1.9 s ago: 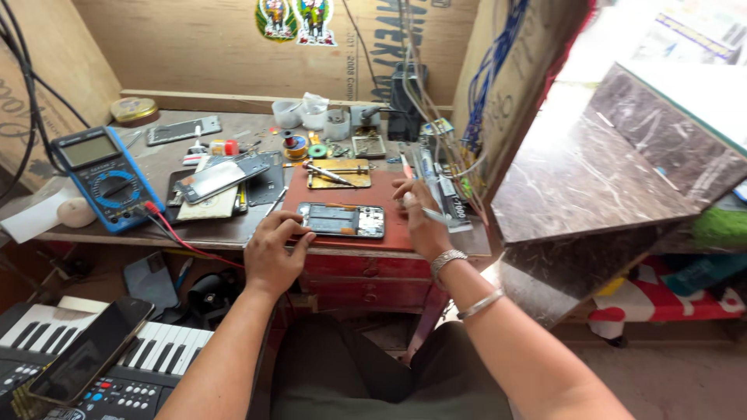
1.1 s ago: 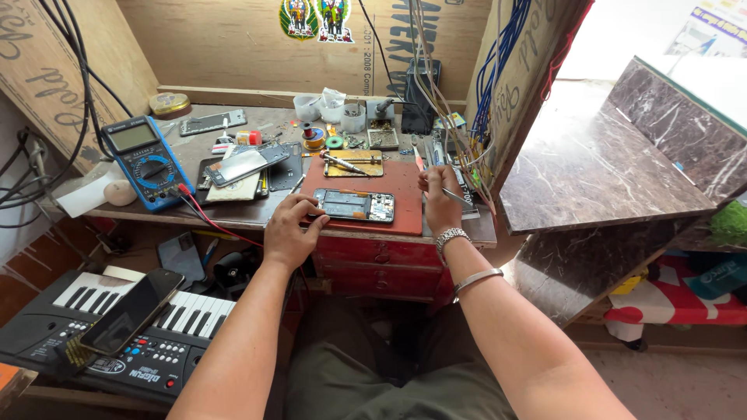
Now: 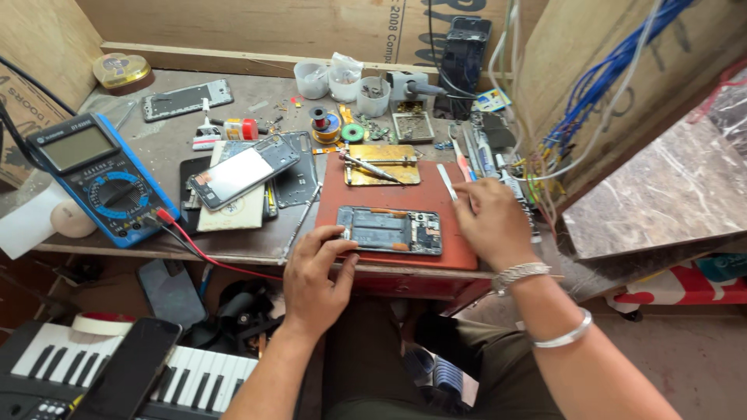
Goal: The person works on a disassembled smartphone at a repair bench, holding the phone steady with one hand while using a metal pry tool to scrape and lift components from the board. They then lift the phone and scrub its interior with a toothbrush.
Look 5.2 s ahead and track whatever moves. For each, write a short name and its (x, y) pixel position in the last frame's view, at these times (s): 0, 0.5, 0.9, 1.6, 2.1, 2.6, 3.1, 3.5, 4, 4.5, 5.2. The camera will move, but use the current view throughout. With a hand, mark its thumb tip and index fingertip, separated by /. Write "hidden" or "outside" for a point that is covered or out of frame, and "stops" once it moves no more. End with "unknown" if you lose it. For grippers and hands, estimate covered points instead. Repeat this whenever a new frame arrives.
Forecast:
pink and white toothbrush: (461, 160) (463, 163) (451, 190) (427, 211) (454, 208) (370, 229) (377, 252) (396, 225) (395, 247) (490, 219) (498, 215)
left hand: (353, 257)/(351, 246) (349, 254)/(346, 245) (352, 256)/(348, 246) (353, 257)/(350, 250) (353, 257)/(351, 250) (350, 254)/(334, 251) (347, 256)/(324, 247) (345, 269)/(330, 245) (340, 260)/(331, 242) (349, 233)/(345, 220) (337, 193)/(333, 191)
right hand: (458, 201)/(457, 192) (475, 181)/(477, 162) (486, 199)/(476, 189) (452, 213)/(453, 208) (478, 206)/(475, 205) (402, 217)/(400, 220) (405, 242)/(404, 241) (419, 241)/(419, 238) (427, 233)/(427, 227) (491, 242)/(490, 238) (489, 229)/(482, 230)

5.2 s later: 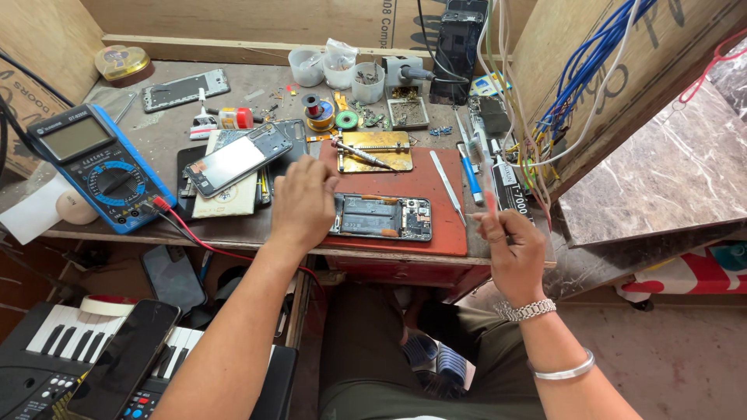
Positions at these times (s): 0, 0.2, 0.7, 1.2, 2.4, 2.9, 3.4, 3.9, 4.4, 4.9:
opened smartphone with exposed battery and board: (381, 218) (381, 218) (381, 218) (384, 220) (383, 219) (384, 216) (376, 211) (378, 227) (361, 225) (354, 217)
pink and white toothbrush: (490, 201) (497, 194) (457, 220) (465, 243) (462, 247) (448, 302) (469, 261) (446, 240) (441, 273) (450, 340)
left hand: (336, 181)/(331, 180) (322, 197)/(317, 198) (374, 241)/(357, 173) (377, 245)/(366, 185) (372, 247)/(370, 191) (370, 249)/(374, 186) (377, 233)/(366, 199) (374, 216)/(380, 206) (364, 217)/(365, 204) (352, 208)/(357, 195)
right hand: (487, 216)/(481, 217) (492, 215)/(494, 200) (474, 234)/(471, 215) (475, 264)/(476, 254) (479, 279)/(476, 255) (477, 301)/(465, 290) (485, 286)/(475, 266) (473, 266)/(463, 246) (477, 276)/(457, 258) (484, 325)/(464, 315)

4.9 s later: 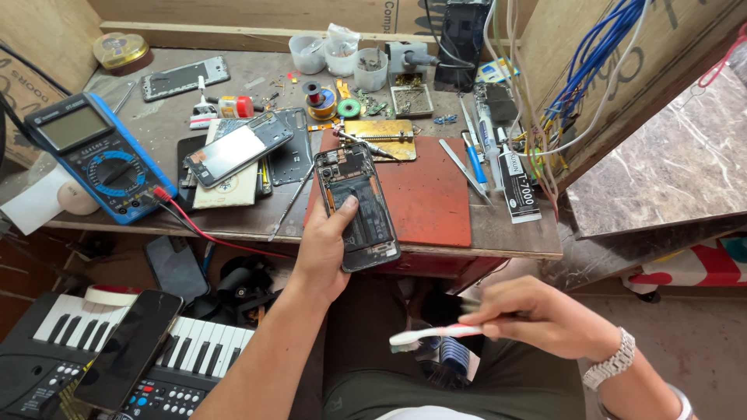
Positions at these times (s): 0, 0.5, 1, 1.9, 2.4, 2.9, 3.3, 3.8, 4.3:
opened smartphone with exposed battery and board: (356, 208) (383, 223) (381, 221) (380, 223) (379, 219) (373, 220) (377, 215) (379, 225) (346, 206)
pink and white toothbrush: (453, 331) (428, 244) (427, 290) (417, 315) (422, 322) (421, 312) (444, 266) (400, 257) (453, 348)
left hand: (355, 199)/(360, 185) (326, 192)/(396, 190) (326, 190)/(398, 191) (333, 192)/(401, 194) (332, 191)/(394, 189) (310, 192)/(390, 189) (309, 189)/(388, 180) (328, 212)/(379, 192) (287, 197)/(338, 173)
right hand: (488, 316)/(467, 307) (460, 261)/(439, 248) (459, 280)/(440, 270) (455, 299)/(428, 288) (458, 311)/(437, 302) (455, 311)/(432, 298) (471, 289)/(463, 270) (421, 285)/(422, 271) (485, 348)/(466, 334)

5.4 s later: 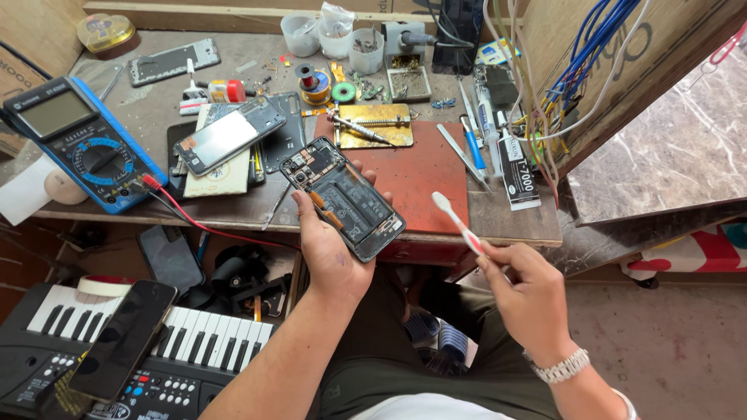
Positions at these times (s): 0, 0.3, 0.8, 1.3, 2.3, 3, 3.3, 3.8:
opened smartphone with exposed battery and board: (343, 198) (353, 200) (351, 203) (389, 233) (399, 242) (403, 245) (409, 250) (410, 250)
pink and white toothbrush: (469, 237) (442, 258) (440, 264) (459, 191) (428, 215) (453, 187) (451, 184) (431, 182)
left hand: (291, 191)/(335, 160) (305, 193)/(352, 166) (307, 194)/(354, 173) (348, 214)/(398, 200) (369, 229)/(418, 230) (361, 227)/(415, 221) (359, 220)/(424, 212) (376, 230)/(421, 222)
right hand: (476, 269)/(476, 259) (457, 286)/(458, 271) (455, 286)/(456, 271) (471, 216)/(470, 205) (436, 243)/(437, 233) (476, 217)/(462, 210) (461, 199)/(460, 185) (465, 198)/(464, 182)

